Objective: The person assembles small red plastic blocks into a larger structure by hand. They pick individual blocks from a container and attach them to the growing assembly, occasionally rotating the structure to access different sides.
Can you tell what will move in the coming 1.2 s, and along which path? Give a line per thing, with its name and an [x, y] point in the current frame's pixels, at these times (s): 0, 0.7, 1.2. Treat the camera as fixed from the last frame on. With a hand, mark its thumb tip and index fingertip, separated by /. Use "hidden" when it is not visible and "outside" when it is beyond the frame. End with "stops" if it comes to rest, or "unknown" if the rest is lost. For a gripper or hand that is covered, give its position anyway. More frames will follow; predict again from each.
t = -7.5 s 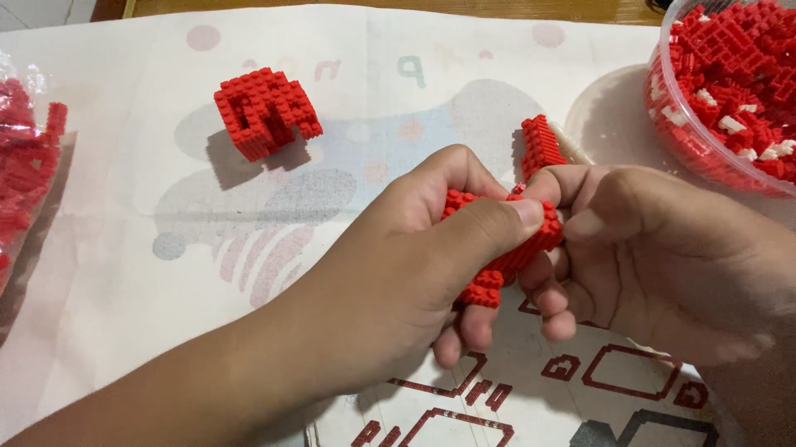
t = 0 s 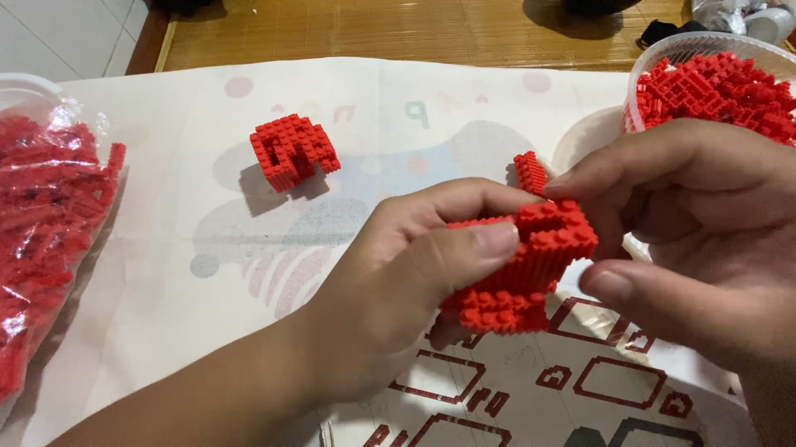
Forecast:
hollow red block assembly: [520, 264] [541, 245] [511, 196]
left hand: [512, 228]/[558, 225] [521, 236]/[548, 222] [512, 217]/[521, 178]
right hand: [576, 275]/[563, 184] [568, 264]/[572, 180] [524, 229]/[525, 151]

